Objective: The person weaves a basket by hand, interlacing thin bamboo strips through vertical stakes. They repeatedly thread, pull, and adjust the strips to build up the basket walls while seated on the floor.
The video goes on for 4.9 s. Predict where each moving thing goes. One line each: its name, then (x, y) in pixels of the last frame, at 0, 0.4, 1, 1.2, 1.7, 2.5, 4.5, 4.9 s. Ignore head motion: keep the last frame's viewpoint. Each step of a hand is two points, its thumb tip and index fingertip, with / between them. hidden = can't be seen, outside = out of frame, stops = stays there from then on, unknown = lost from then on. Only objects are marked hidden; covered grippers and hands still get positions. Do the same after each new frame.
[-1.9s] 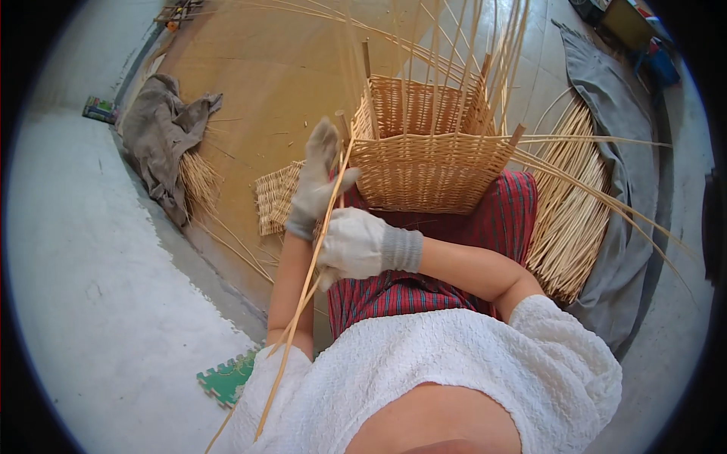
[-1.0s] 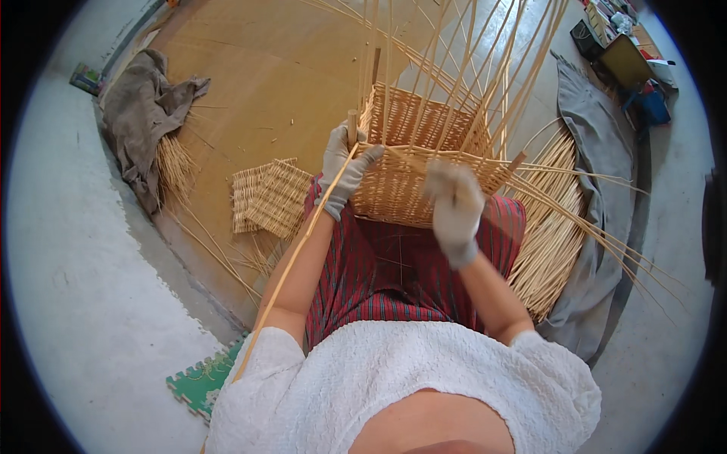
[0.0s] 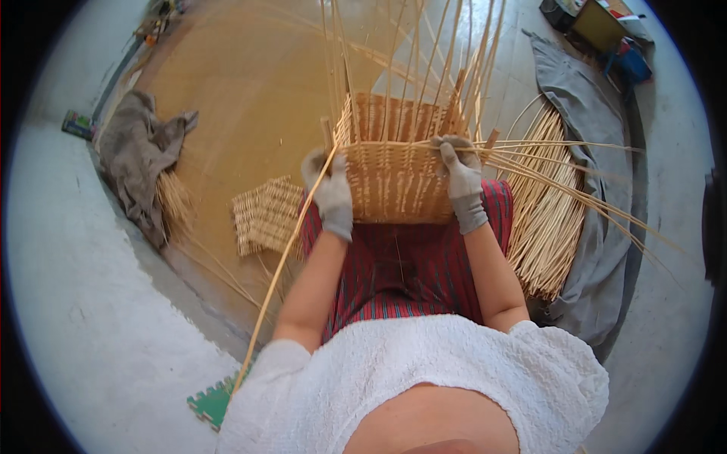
left hand: (341, 158)/(331, 155) (396, 130)/(398, 141) (403, 131)/(399, 136) (409, 122)/(403, 128) (452, 130)/(442, 136) (343, 150)/(331, 137) (442, 114)/(438, 100) (469, 137)/(458, 138)
right hand: (445, 145)/(446, 138) (454, 140)/(458, 136) (477, 141)/(472, 130) (468, 147)/(462, 140) (487, 84)/(506, 51) (431, 100)/(440, 90) (518, 154)/(520, 153) (538, 139)/(553, 117)

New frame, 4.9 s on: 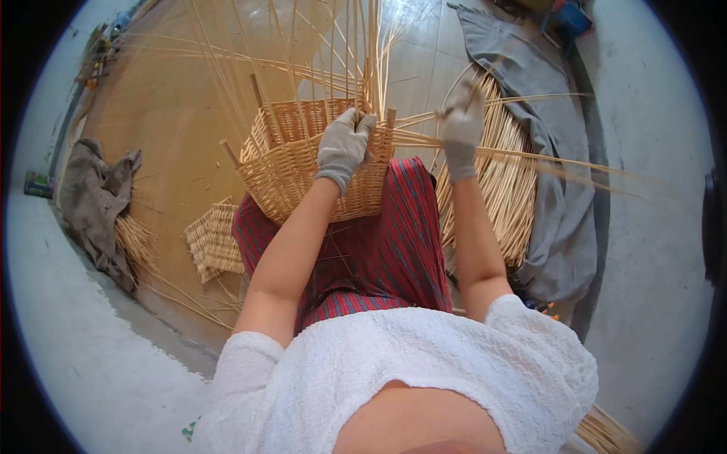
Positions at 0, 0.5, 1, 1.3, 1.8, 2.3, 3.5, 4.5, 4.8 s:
woven bamboo basket: (317, 163) (322, 158) (325, 163) (314, 152) (309, 176) (310, 153) (315, 171) (297, 194) (301, 193)
left hand: (376, 122)/(368, 126) (317, 141)/(321, 130) (383, 89)/(384, 49) (364, 134)/(352, 117) (148, 151)/(164, 141) (242, 103)/(242, 99) (258, 198)/(247, 184) (261, 129)/(236, 104) (276, 135)/(252, 117)
right hand: (450, 106)/(462, 78) (373, 124)/(386, 110) (379, 109)/(394, 114) (386, 148)/(388, 130) (396, 77)/(406, 81) (341, 157)/(369, 131) (383, 207)/(396, 179) (247, 78)/(244, 50) (236, 100)/(239, 97)

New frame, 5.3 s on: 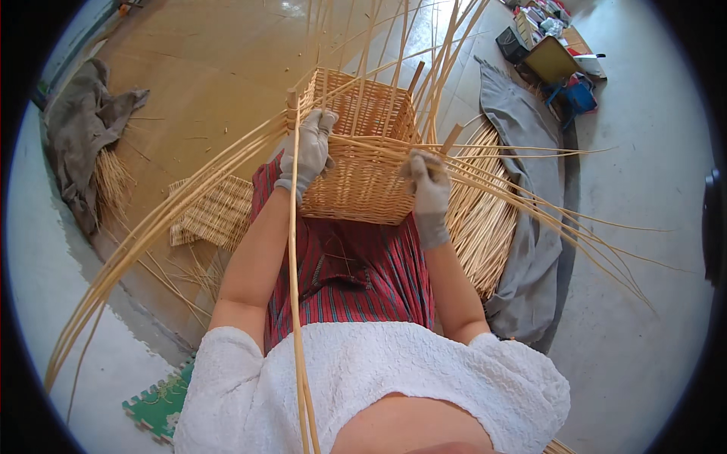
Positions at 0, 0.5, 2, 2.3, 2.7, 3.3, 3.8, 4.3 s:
left hand: (334, 118)/(335, 122) (341, 123)/(333, 132) (277, 169)/(273, 169) (318, 181)/(325, 151) (260, 189)/(269, 173) (324, 137)/(307, 124) (309, 132)/(314, 131) (370, 125)/(368, 131)
right hand: (411, 160)/(412, 152) (393, 98)/(406, 71) (309, 229)/(299, 213) (280, 295)/(278, 272) (420, 126)/(403, 126) (388, 134)/(387, 121) (415, 145)/(418, 131) (401, 76)/(418, 41)

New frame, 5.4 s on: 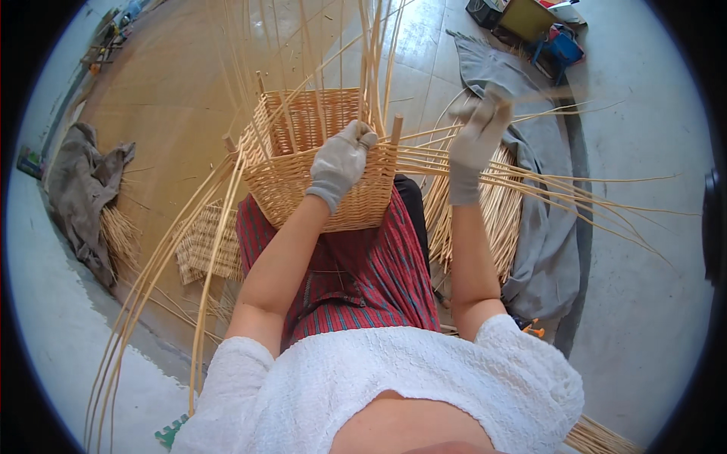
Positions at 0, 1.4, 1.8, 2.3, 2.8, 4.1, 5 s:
woven bamboo basket: (318, 162) (328, 158) (334, 161) (340, 156) (333, 163) (318, 163) (321, 162)
left hand: (371, 136)/(366, 130) (295, 179)/(280, 167) (268, 187)/(256, 172) (274, 183)/(259, 165) (269, 185)/(253, 169) (334, 142)/(334, 126) (233, 204)/(226, 201)
right hand: (480, 93)/(486, 76) (402, 128)/(418, 123) (260, 109)/(306, 96) (266, 99)/(287, 83) (212, 109)/(204, 99) (410, 147)/(410, 137) (246, 277)/(235, 264)

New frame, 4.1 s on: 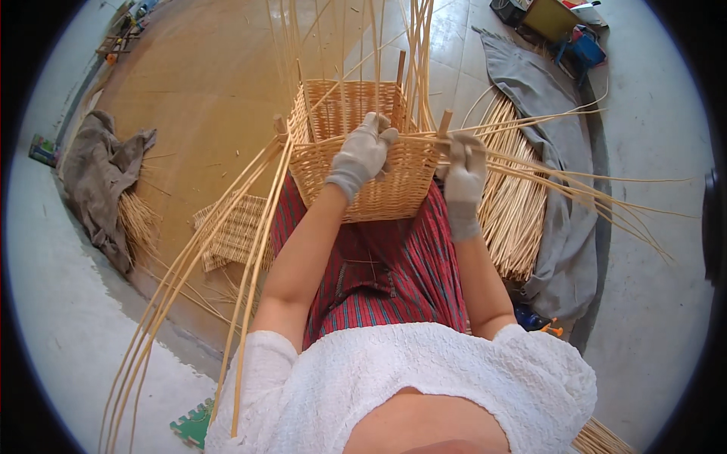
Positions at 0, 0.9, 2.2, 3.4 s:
left hand: (379, 132)/(379, 116) (273, 189)/(266, 185) (324, 139)/(295, 118) (364, 132)/(356, 128)
right hand: (454, 143)/(454, 132) (287, 264)/(276, 250) (366, 166)/(362, 155) (431, 100)/(442, 76)

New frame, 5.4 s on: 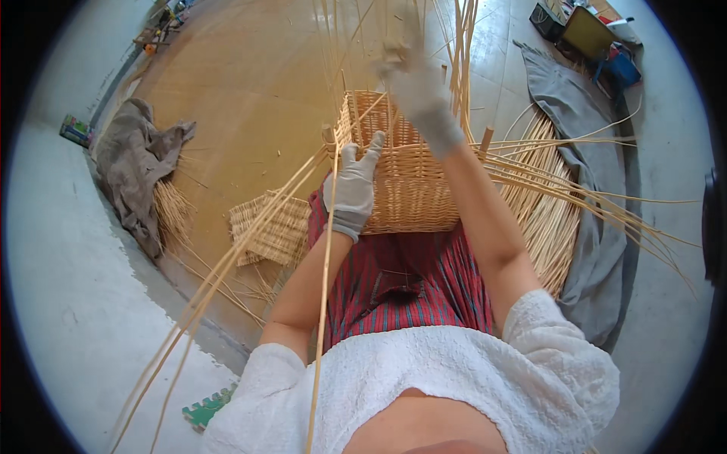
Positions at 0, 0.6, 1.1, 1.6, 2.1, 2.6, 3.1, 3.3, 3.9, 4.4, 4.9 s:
left hand: (372, 171)/(385, 137) (431, 168)/(442, 136) (315, 179)/(310, 178) (303, 190)/(320, 195) (359, 138)/(345, 128) (347, 143)/(326, 137) (406, 132)/(397, 138) (408, 135)/(402, 135) (453, 139)/(447, 132) (475, 160)/(467, 123) (509, 130)/(509, 99)
right hand: (419, 76)/(418, 50) (506, 126)/(517, 100) (375, 220)/(363, 203) (437, 159)/(425, 168) (398, 87)/(399, 80) (471, 143)/(464, 134) (428, 82)/(433, 46) (486, 127)/(493, 105) (550, 112)/(551, 97) (461, 157)/(469, 133) (466, 137)/(484, 133)

